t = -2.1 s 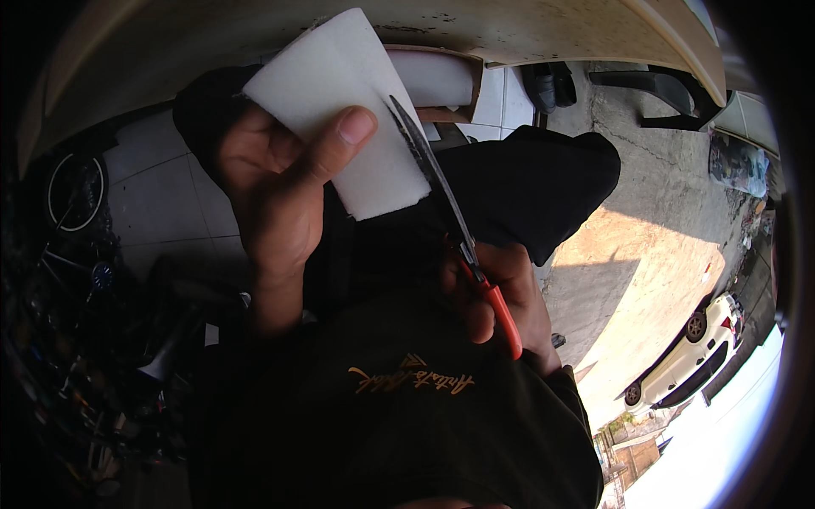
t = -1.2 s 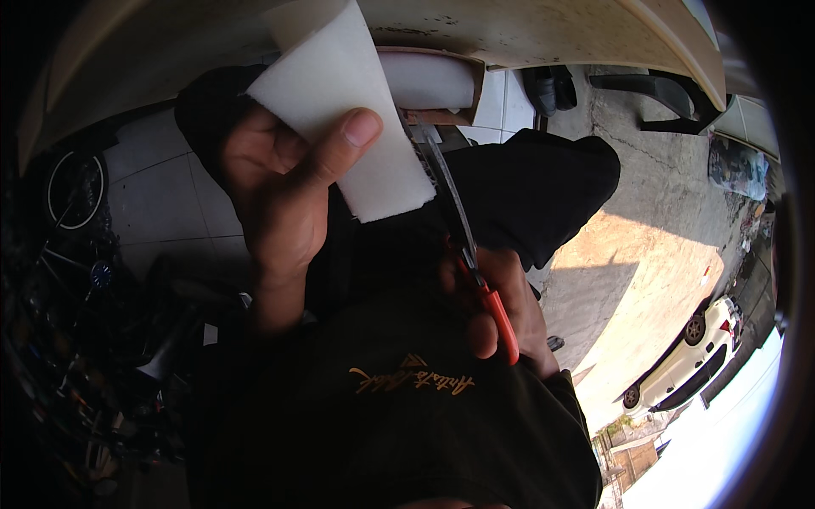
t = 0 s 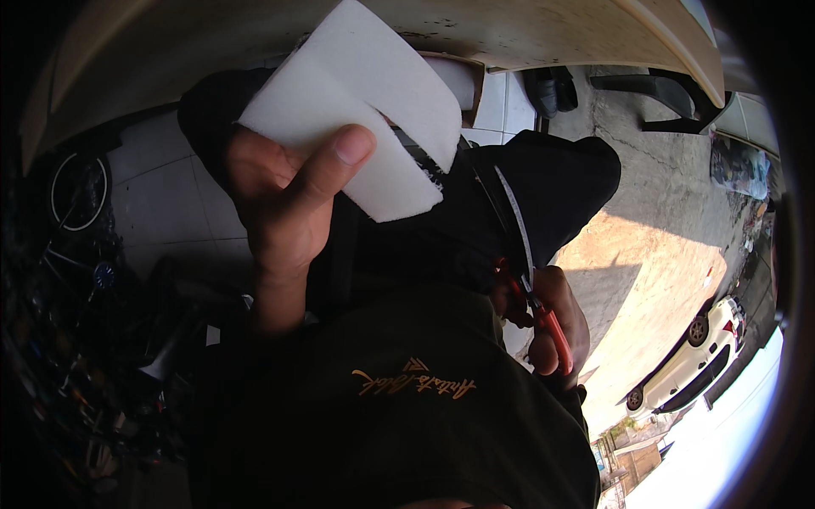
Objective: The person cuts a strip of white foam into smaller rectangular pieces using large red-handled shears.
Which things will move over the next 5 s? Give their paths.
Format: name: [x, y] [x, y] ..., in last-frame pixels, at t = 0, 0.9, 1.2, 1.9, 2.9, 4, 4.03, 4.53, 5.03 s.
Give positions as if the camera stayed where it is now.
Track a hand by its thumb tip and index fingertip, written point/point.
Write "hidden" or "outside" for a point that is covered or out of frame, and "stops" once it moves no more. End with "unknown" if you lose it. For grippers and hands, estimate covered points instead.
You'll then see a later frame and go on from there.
red-handled shears: [525, 280] [512, 268] [564, 266] [527, 276] [490, 233] [466, 235] [463, 235] [453, 230] [459, 240]
white foam strip: [363, 102] [370, 95] [364, 91] [382, 99] [425, 125] [467, 192] [468, 192] [452, 186] [442, 194]
stack of white foam pieces: [388, 188] [402, 182] [390, 177] [405, 191] [403, 168] [389, 178] [388, 178] [379, 179] [388, 184]
left hand: [350, 147]/[342, 75] [376, 134]/[370, 102] [356, 123]/[354, 88] [368, 144]/[363, 80] [435, 188]/[422, 129] [410, 215]/[412, 148] [410, 215]/[411, 147] [400, 211]/[398, 144] [401, 217]/[405, 151]
right hand: [534, 377]/[510, 298] [516, 364]/[505, 291] [540, 314]/[536, 284] [528, 332]/[525, 298] [477, 339]/[489, 271] [451, 343]/[473, 282] [446, 342]/[471, 283] [425, 308]/[465, 285] [432, 333]/[450, 284]

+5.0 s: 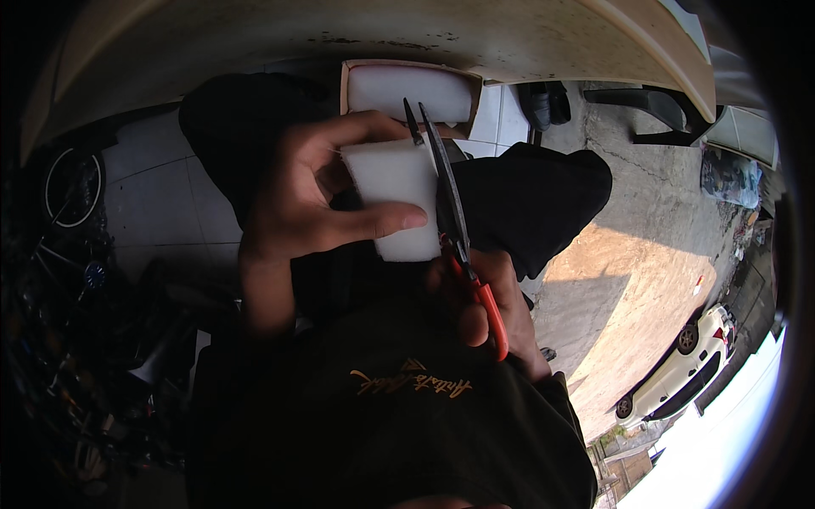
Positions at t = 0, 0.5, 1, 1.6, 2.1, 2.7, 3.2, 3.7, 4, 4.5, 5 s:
red-handled shears: [458, 248] [511, 247] [490, 179] [549, 155] [543, 146] [538, 153] [544, 162] [534, 155] [533, 181] [486, 223] [505, 226]
white foam strip: [446, 204] [453, 197] [477, 210] [492, 123] [477, 112] [508, 109] [499, 110] [490, 101] [411, 71] [423, 73] [414, 68]
stack of white foam pieces: [395, 193] [396, 190] [421, 213] [404, 118] [413, 104] [436, 113] [428, 101] [414, 98] [364, 79] [368, 80] [358, 72]
left hand: [406, 225]/[412, 162] [413, 218]/[412, 162] [433, 249]/[449, 176] [429, 127]/[409, 81] [436, 132]/[430, 97] [453, 131]/[443, 107] [432, 127]/[432, 116] [454, 132]/[441, 103] [397, 89]/[381, 65] [392, 80]/[386, 62] [377, 74]/[375, 60]
right hand: [432, 337]/[448, 291] [514, 312]/[472, 290] [526, 212]/[441, 244] [508, 147]/[492, 139] [475, 141]/[478, 163] [477, 141]/[481, 166] [475, 144]/[482, 161] [466, 141]/[475, 155] [516, 202]/[490, 209] [475, 250]/[484, 256] [507, 290]/[491, 244]

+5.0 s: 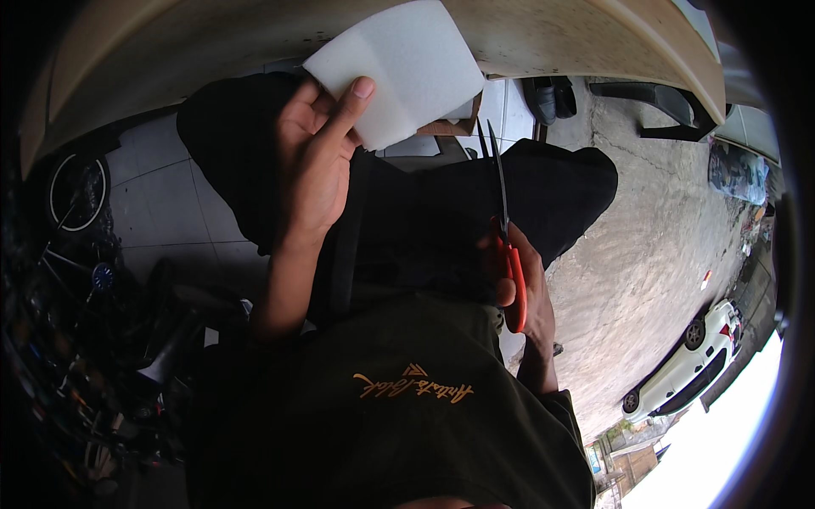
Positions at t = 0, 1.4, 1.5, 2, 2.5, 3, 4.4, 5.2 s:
red-handled shears: [504, 232] [466, 219] [466, 219] [466, 215] [469, 214] [461, 210] [468, 210] [469, 200]
white foam strip: [405, 71] [424, 96] [424, 95] [438, 109] [444, 128] [442, 127] [454, 133] [476, 146]
stack of white foam pieces: [346, 79] [382, 114] [384, 114] [394, 127] [413, 144] [412, 142] [419, 139] [421, 149]
left hand: [364, 81]/[365, 64] [405, 113]/[395, 83] [409, 112]/[395, 83] [423, 130]/[409, 92] [438, 149]/[426, 112] [424, 152]/[432, 77] [422, 151]/[433, 107] [432, 157]/[435, 124]
right hand: [504, 301]/[491, 248] [437, 297]/[464, 251] [437, 301]/[462, 250] [430, 304]/[464, 243] [434, 296]/[461, 236] [441, 277]/[453, 248] [443, 280]/[457, 249] [425, 256]/[460, 239]

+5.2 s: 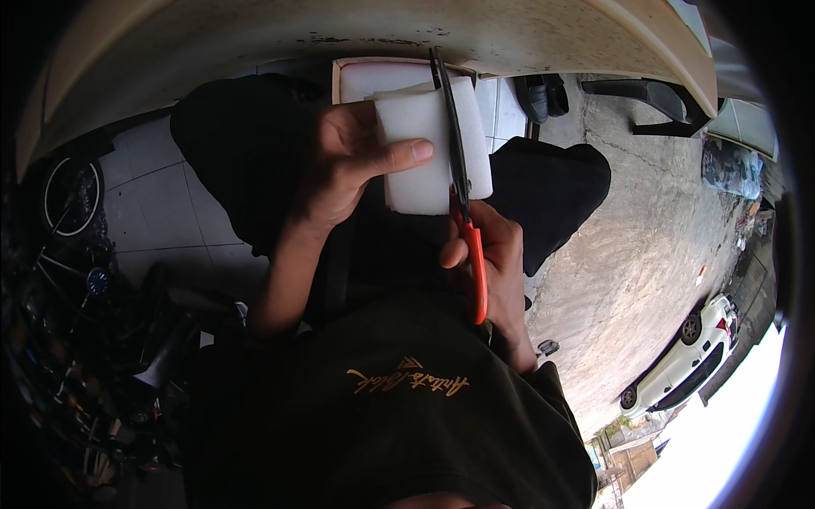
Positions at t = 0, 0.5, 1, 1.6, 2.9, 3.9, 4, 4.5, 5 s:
red-handled shears: [462, 197] [466, 195] [468, 188] [504, 133] [539, 147] [537, 150] [536, 150] [524, 200] [483, 230]
white foam strip: [469, 143] [483, 148] [482, 139] [494, 167] [463, 112] [475, 108] [476, 106] [412, 77] [433, 84]
stack of white foam pieces: [414, 146] [420, 157] [417, 149] [433, 181] [406, 96] [417, 100] [415, 103] [363, 90] [377, 92]
left hand: [425, 153]/[428, 121] [432, 168]/[437, 129] [427, 159]/[430, 124] [433, 216]/[440, 173] [415, 127]/[419, 102] [433, 118]/[436, 100] [450, 127]/[446, 102] [383, 85]/[383, 77] [398, 94]/[395, 80]
right hand: [419, 253]/[454, 236] [445, 278]/[463, 235] [438, 248]/[461, 246] [483, 189]/[457, 202] [474, 145]/[477, 134] [467, 134]/[471, 146] [465, 135]/[469, 148] [516, 251]/[491, 200] [465, 293]/[470, 244]

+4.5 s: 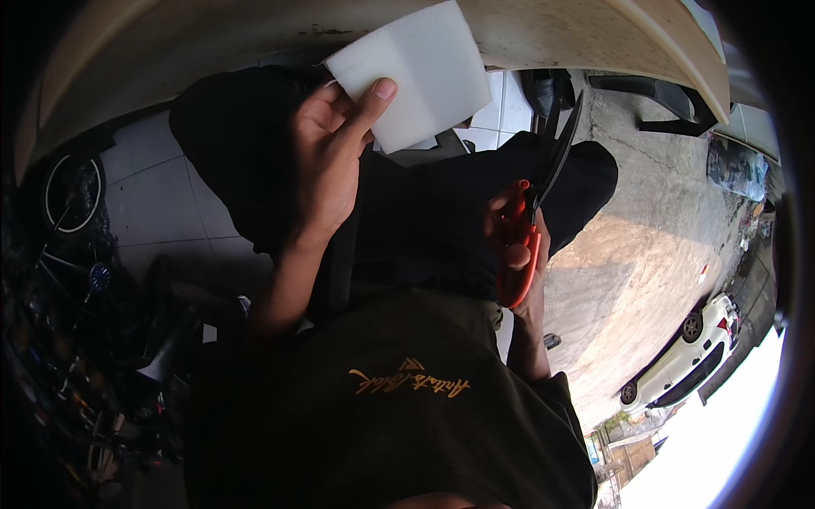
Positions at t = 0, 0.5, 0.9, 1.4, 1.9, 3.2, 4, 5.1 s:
red-handled shears: [532, 204] [489, 232] [477, 217] [476, 224] [470, 220] [472, 225] [467, 220] [468, 216]
white foam strip: [418, 74] [441, 82] [444, 92] [427, 95] [446, 119] [430, 139] [425, 147] [467, 142]
stack of white foam pieces: [367, 87] [380, 89] [396, 107] [382, 113] [404, 138] [411, 145] [408, 152] [416, 163]
left hand: [387, 82]/[387, 73] [404, 92]/[400, 77] [427, 120]/[407, 84] [429, 127]/[405, 94] [445, 157]/[436, 100] [426, 167]/[434, 114] [426, 177]/[430, 126] [439, 177]/[437, 133]
right hand: [523, 258]/[498, 201] [469, 299]/[476, 245] [453, 277]/[470, 239] [441, 276]/[471, 251] [438, 290]/[456, 242] [454, 300]/[465, 256] [453, 283]/[460, 259] [420, 272]/[443, 230]

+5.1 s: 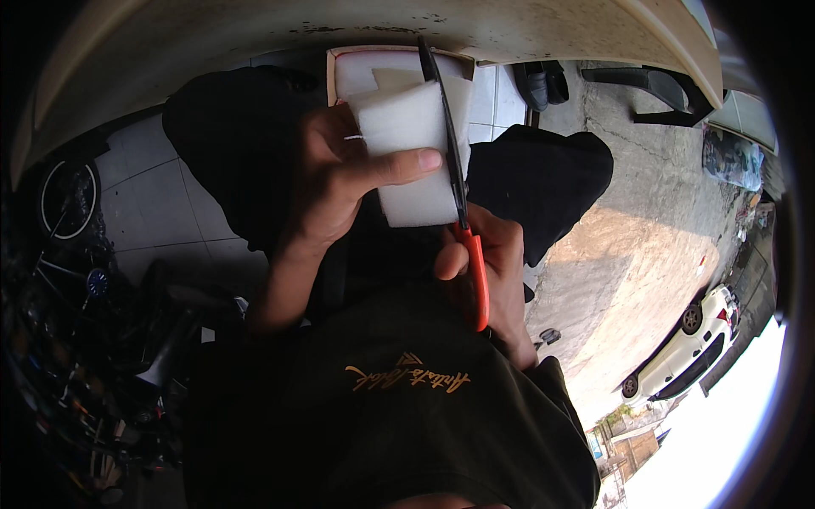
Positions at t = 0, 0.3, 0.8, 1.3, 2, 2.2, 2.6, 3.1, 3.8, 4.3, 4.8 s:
red-handled shears: [461, 204] [516, 194] [484, 125] [493, 143] [548, 148] [564, 148] [523, 151] [520, 139] [514, 139] [518, 137] [470, 214]
white foam strip: [456, 127] [437, 121] [480, 169] [452, 152] [493, 139] [499, 146] [451, 151] [461, 144] [454, 138] [430, 118] [357, 69]
stack of white foam pieces: [405, 150] [387, 137] [426, 195] [421, 188] [395, 148] [391, 136] [421, 105] [418, 113] [406, 115] [384, 99] [329, 75]
left hand: [429, 163]/[426, 121] [412, 154]/[412, 111] [430, 219]/[442, 173] [431, 215]/[453, 141] [411, 172]/[420, 126] [412, 152]/[414, 112] [422, 155]/[425, 125] [425, 138]/[436, 129] [446, 136]/[440, 114] [433, 126]/[421, 99] [348, 69]/[357, 56]
right hand: [413, 262]/[436, 220] [516, 255]/[479, 251] [500, 188]/[449, 202] [454, 184]/[449, 179] [486, 170]/[480, 160] [506, 171]/[495, 148] [458, 176]/[483, 175] [463, 160]/[475, 162] [457, 161]/[473, 165] [472, 161]/[482, 166] [457, 292]/[458, 234]

